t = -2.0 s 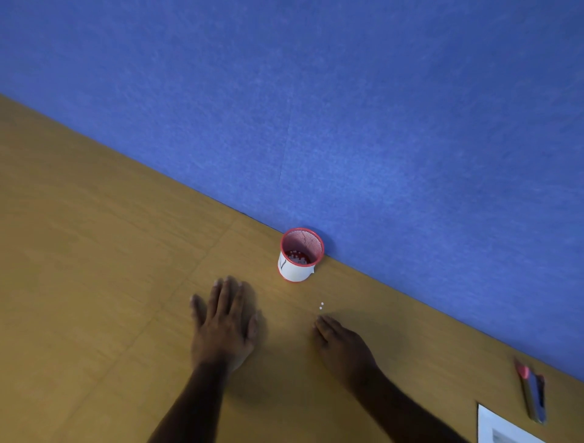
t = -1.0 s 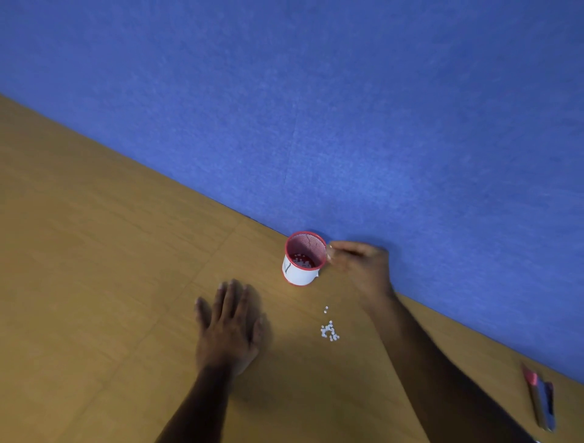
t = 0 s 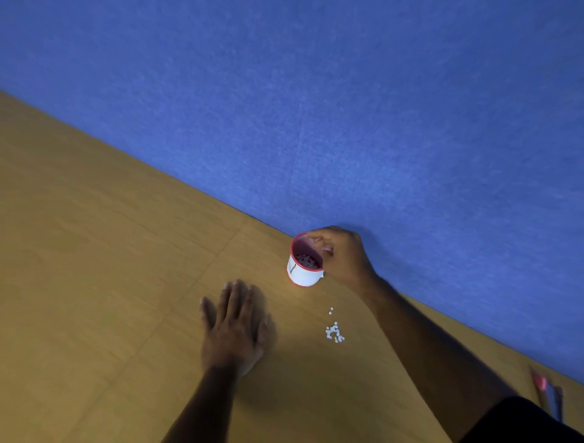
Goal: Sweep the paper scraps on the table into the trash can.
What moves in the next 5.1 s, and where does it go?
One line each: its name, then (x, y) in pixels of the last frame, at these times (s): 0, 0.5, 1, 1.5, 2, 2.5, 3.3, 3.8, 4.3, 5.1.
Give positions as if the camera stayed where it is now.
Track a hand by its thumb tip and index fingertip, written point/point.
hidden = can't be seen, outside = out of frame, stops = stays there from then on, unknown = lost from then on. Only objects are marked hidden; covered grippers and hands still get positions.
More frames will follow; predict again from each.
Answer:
right hand: (328, 254)/(309, 236) (339, 303)/(342, 292) (329, 364)/(333, 315) (304, 360)/(341, 322) (335, 375)/(326, 332) (336, 380)/(327, 352) (343, 308)/(345, 301) (323, 246)/(317, 241) (323, 249)/(311, 234) (322, 353)/(348, 321)

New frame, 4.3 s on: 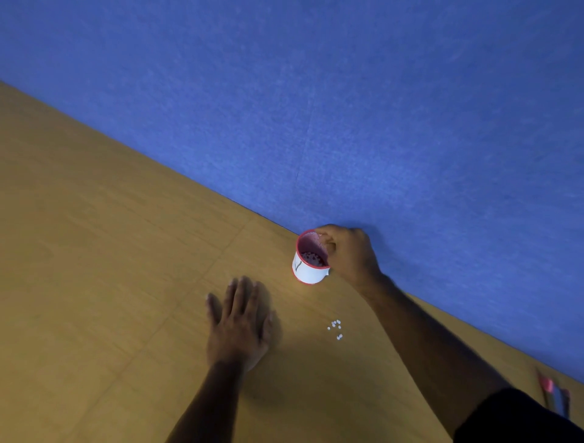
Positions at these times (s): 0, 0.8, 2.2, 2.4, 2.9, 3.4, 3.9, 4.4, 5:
right hand: (329, 247)/(318, 231) (327, 351)/(353, 319) (326, 333)/(334, 319) (325, 327)/(329, 322) (329, 323)/(331, 327) (335, 307)/(340, 315) (322, 249)/(328, 251) (333, 249)/(337, 254) (333, 333)/(340, 304)

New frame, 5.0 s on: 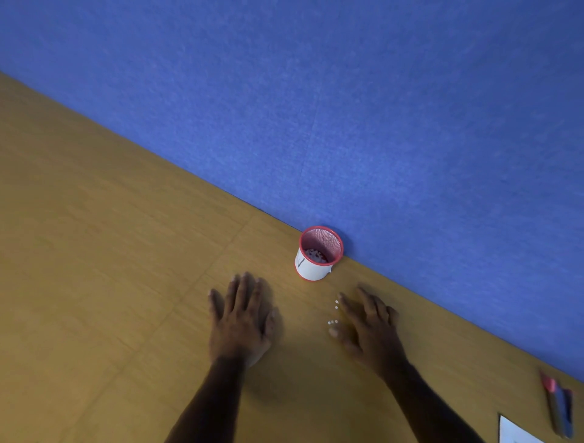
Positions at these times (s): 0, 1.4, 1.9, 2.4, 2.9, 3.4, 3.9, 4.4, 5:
small white paper scraps: (334, 316) (326, 323) (324, 324) (327, 322) (327, 322) (327, 322) (324, 320) (325, 318) hidden
right hand: (335, 330)/(342, 301) (323, 355)/(331, 320) (310, 353)/(331, 332) (339, 329)/(338, 306) (344, 268)/(345, 264) (319, 349)/(338, 328) (307, 355)/(331, 319) (322, 323)/(326, 318) (327, 318)/(329, 323)

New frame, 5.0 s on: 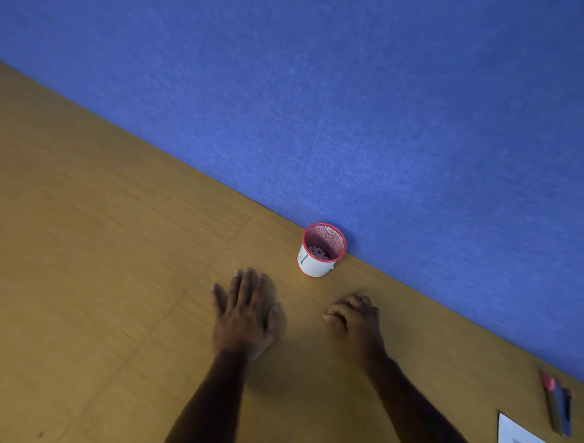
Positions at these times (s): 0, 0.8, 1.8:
right hand: (329, 314)/(331, 319) (335, 234)/(338, 239) (329, 243)/(335, 241)

